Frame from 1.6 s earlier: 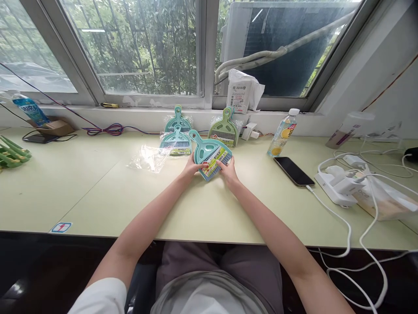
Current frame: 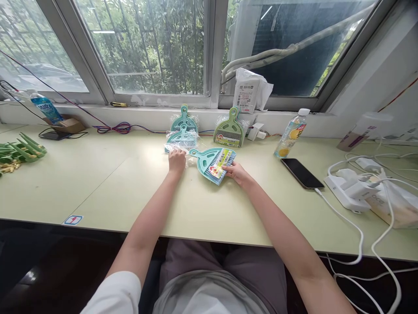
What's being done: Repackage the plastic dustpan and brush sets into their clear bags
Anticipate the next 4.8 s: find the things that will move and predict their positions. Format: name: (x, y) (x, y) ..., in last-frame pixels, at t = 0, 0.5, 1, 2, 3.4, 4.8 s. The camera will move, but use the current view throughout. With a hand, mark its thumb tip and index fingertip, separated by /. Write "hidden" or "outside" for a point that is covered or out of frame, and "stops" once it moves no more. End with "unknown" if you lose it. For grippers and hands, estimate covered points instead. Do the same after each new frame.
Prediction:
teal dustpan and brush set: (213, 163) (220, 158) (217, 156) (222, 147) (220, 150) (218, 151)
colorful paper label card: (221, 164) (225, 159) (221, 158) (227, 153) (224, 158) (220, 159)
clear plastic bag: (181, 144) (183, 143) (197, 137) (225, 138) (219, 145) (214, 146)
left hand: (186, 157)/(190, 154) (188, 151)/(189, 149) (194, 144)/(185, 139) (212, 153)/(217, 151) (215, 163)/(213, 154) (212, 162)/(211, 155)
right hand: (221, 168)/(221, 162) (224, 163)/(228, 161) (220, 162)/(223, 159) (226, 156)/(229, 155) (234, 158)/(239, 154) (227, 159)/(229, 159)

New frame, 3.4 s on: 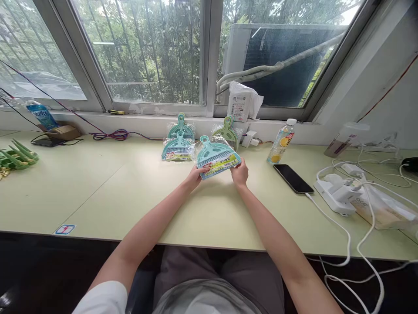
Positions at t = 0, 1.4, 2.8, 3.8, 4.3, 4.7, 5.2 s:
right hand: (229, 164)/(234, 161) (223, 166)/(225, 165) (235, 160)/(228, 165) (224, 165)/(226, 162) (225, 164)/(228, 160) (235, 160)/(232, 162) (222, 164)/(226, 158)

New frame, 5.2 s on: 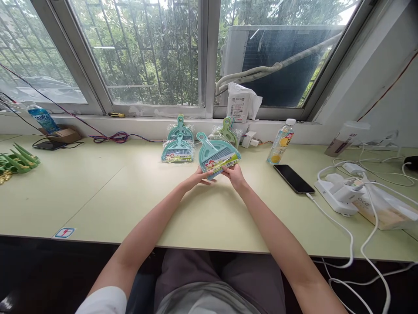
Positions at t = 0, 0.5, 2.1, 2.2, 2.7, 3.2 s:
teal dustpan and brush set: (217, 155) (213, 158) (208, 164) (210, 164) (219, 159) (219, 150)
colorful paper label card: (221, 162) (217, 166) (210, 169) (211, 171) (220, 167) (218, 158)
clear plastic bag: (217, 155) (212, 157) (207, 163) (209, 164) (219, 158) (219, 150)
left hand: (215, 172)/(214, 165) (204, 161)/(203, 154) (202, 170)/(205, 169) (204, 172)/(206, 171) (209, 170)/(209, 163) unknown
right hand: (221, 165)/(225, 160) (219, 168)/(221, 162) (222, 167)/(221, 167) (222, 169)/(221, 169) (226, 170)/(231, 164) (229, 164)/(229, 159)

